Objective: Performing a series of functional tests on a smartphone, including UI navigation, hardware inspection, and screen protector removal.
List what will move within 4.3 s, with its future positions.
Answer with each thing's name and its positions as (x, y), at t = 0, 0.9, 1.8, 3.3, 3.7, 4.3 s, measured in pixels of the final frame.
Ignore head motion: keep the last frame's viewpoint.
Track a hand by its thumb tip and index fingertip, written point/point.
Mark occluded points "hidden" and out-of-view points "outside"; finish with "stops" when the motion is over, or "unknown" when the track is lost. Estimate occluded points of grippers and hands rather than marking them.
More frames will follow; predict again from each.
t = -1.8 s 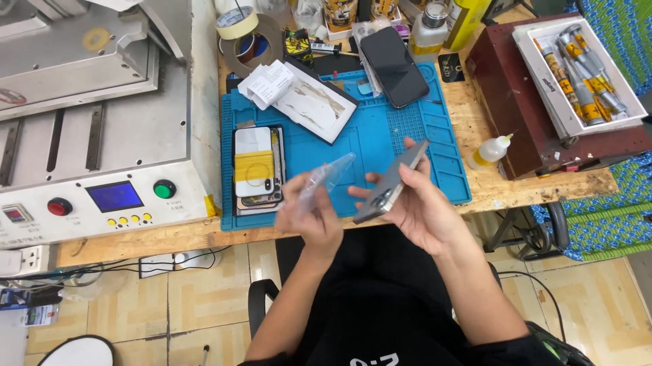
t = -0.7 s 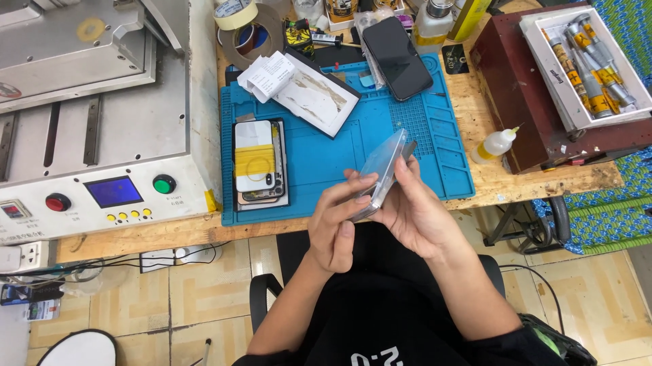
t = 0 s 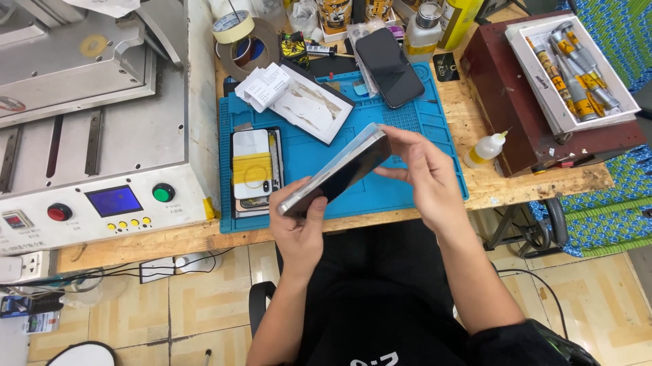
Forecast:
grey smartphone: (338, 177) (362, 184) (350, 155) (377, 162) (382, 173) (325, 84)
clear phone case: (332, 168) (355, 175) hidden hidden hidden hidden
left hand: (322, 198)/(305, 185) (333, 196)/(325, 182) (319, 163)/(306, 139) (342, 193)/(336, 177) (363, 201)/(355, 186) (319, 111)/(312, 99)
right hand: (415, 145)/(381, 129) (409, 154)/(395, 145) (364, 192)/(374, 176) (381, 177)/(385, 155) (383, 178)/(383, 160) (323, 99)/(335, 67)

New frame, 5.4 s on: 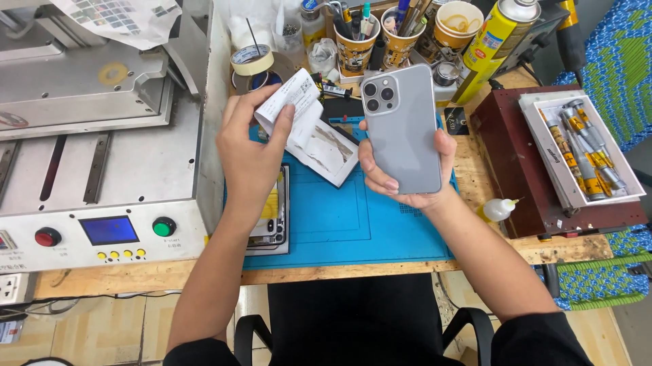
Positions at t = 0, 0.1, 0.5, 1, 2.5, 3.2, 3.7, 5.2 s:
grey smartphone: (402, 129) (402, 130) (382, 127) (356, 129) (343, 138) (347, 186) (350, 197) (350, 197)
white paper receipt: (291, 106) (301, 117) (304, 149) (322, 162) (311, 163) (288, 127) (326, 151) (343, 142)
left hand: (290, 107)/(277, 87) (292, 110)/(281, 94) (293, 136)/(307, 104) (334, 144)/(339, 139) (321, 129)/(323, 120) (290, 116)/(273, 109) (324, 133)/(317, 126) (342, 162)/(334, 122)
right hand: (442, 129)/(360, 119) (442, 131)/(360, 119) (380, 160)/(366, 110) (339, 164)/(379, 101) (359, 144)/(366, 110) (350, 191)/(356, 158) (363, 149)/(355, 121) (358, 144)/(362, 134)

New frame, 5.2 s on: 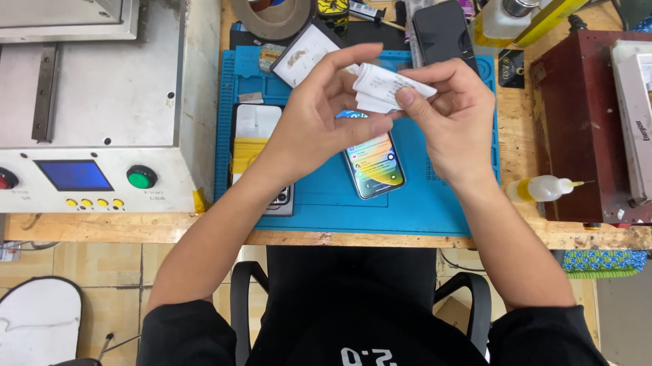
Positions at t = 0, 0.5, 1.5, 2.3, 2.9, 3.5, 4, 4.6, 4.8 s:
grey smartphone: (371, 158) (371, 158) (356, 138) (454, 60) (407, 88) (367, 139) (377, 136) (380, 126) (381, 123)
white paper receipt: (388, 89) (374, 100) (274, 47) (343, 117) (317, 153) stops
left hand: (379, 118)/(374, 55) (368, 106)/(369, 77) (269, 33)/(272, 12) (350, 110)/(362, 93) (328, 142)/(328, 134) (347, 85)/(347, 70) (339, 84)/(350, 59) (345, 98)/(356, 72) (349, 98)/(360, 68)
right hand: (400, 92)/(408, 77) (382, 107)/(391, 91) (341, 175)/(393, 96) (463, 66)/(428, 44) (469, 67)/(397, 50) (409, 112)/(331, 130) (420, 107)/(337, 122) (423, 106)/(343, 112) (423, 112)/(349, 113)

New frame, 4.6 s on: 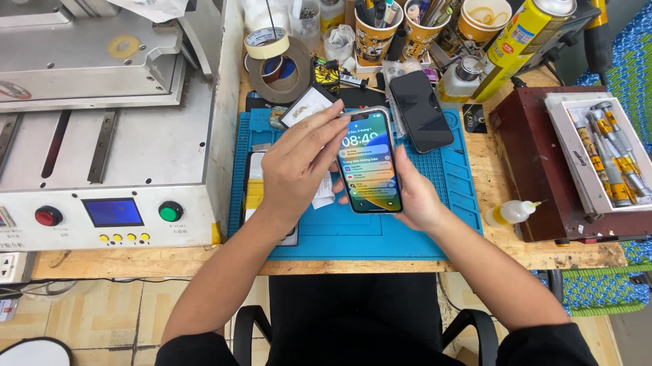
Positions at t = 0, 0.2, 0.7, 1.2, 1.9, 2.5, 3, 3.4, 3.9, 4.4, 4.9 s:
grey smartphone: (369, 161) (370, 160) (368, 161) (365, 163) (361, 169) (377, 169) (391, 159) (400, 155) (402, 156) (402, 153) (406, 151)
clear screen protector film: hidden hidden hidden hidden (343, 146) (373, 169) (392, 172) (399, 175) (401, 172) (395, 158) (395, 159)
left hand: (341, 139)/(347, 121) (344, 139)/(350, 118) (344, 138)/(347, 117) (346, 135)/(344, 118) (346, 141)/(340, 134) (362, 172)/(363, 168) (374, 186)/(377, 180) (378, 191)/(384, 187) (380, 192)/(388, 188) (377, 183)/(393, 175) (374, 171)/(384, 166)
right hand: (398, 144)/(340, 152) (400, 149)/(345, 153) (395, 150)/(346, 152) (385, 156)/(352, 139) (390, 152)/(338, 153) (410, 148)/(346, 157) (431, 134)/(371, 147) (438, 123)/(394, 150) (437, 126)/(384, 142) (437, 122)/(377, 133) (440, 116)/(380, 134)

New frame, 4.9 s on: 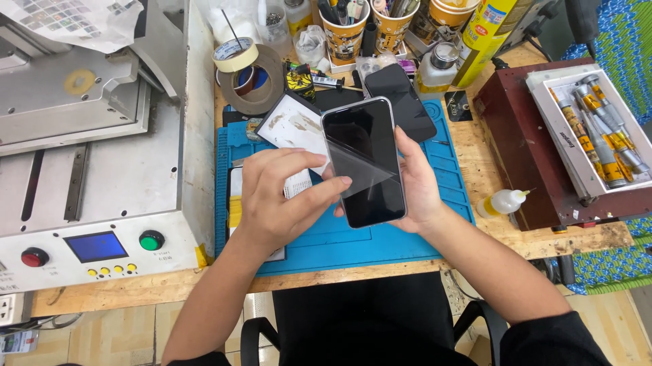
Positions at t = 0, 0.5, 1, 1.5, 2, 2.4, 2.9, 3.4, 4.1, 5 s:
grey smartphone: (365, 163) (359, 160) (340, 159) (335, 163) (334, 167) (338, 173) (337, 170) (328, 162) (323, 164) (309, 177)
clear screen protector film: (358, 170) (351, 170) (336, 165) (331, 165) (320, 165) (316, 170) hidden hidden hidden hidden
left hand: (339, 184)/(346, 179) (334, 171)/(316, 154) (313, 151)/(317, 140) (330, 172)/(321, 138) (311, 161)/(292, 123) (305, 156)/(285, 126) (304, 151)/(269, 109) (308, 150)/(288, 113) (324, 185)/(304, 144) (283, 130)/(281, 133)
right hand: (395, 121)/(335, 147) (388, 125)/(331, 148) (364, 128)/(316, 150) (362, 128)/(313, 149) (359, 132)/(305, 155) (355, 132)/(305, 156) (361, 131)/(308, 153) (329, 155)/(319, 136) (336, 151)/(322, 133) (330, 169)/(304, 159)

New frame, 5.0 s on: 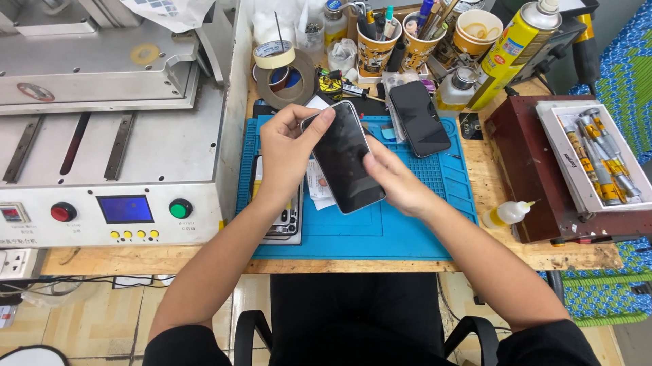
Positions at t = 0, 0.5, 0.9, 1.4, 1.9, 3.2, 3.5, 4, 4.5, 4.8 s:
grey smartphone: (344, 157) (359, 151) (392, 121) (386, 112) (408, 105) (417, 101) (417, 101) (410, 100) (407, 102) (417, 103)
white paper receipt: (320, 186) (320, 186) (320, 186) (320, 186) (320, 186) (344, 123) (345, 126) (338, 120) stops
left hand: (331, 109)/(326, 114) (345, 120)/(338, 99) outside/(417, 338) outside (346, 164)/(328, 141) (319, 122)/(327, 118) (321, 123)/(329, 117) (310, 119)/(319, 117) (304, 112)/(313, 109) (308, 112)/(316, 108)
right hand: (365, 152)/(339, 142) (383, 131)/(343, 143) (421, 113)/(377, 101) (388, 145)/(388, 90) (430, 107)/(404, 80) (450, 108)/(418, 65) (450, 105)/(422, 64) (443, 102)/(419, 67) (421, 114)/(403, 82) (424, 103)/(409, 97)

